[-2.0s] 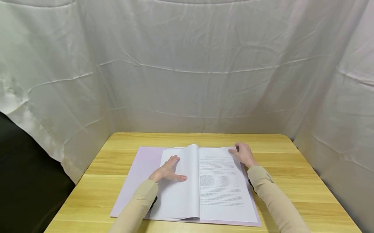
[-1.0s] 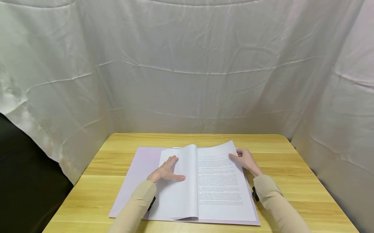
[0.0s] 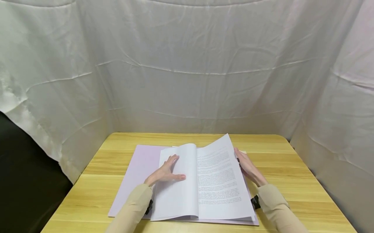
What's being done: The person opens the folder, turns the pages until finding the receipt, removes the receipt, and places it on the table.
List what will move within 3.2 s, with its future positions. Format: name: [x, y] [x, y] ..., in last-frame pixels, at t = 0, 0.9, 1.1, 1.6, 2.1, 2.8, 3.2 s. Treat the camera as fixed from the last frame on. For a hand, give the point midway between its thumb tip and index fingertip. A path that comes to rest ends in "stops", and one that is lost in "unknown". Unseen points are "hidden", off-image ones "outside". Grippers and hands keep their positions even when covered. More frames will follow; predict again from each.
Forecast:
white printed page: [220, 177] [215, 176] [214, 176] [210, 176] [206, 178] [204, 175] [198, 176]
left hand: [183, 166] [193, 159] unknown
right hand: [231, 150] [225, 149] [223, 149] [219, 149] [216, 149] [213, 152] [214, 153]

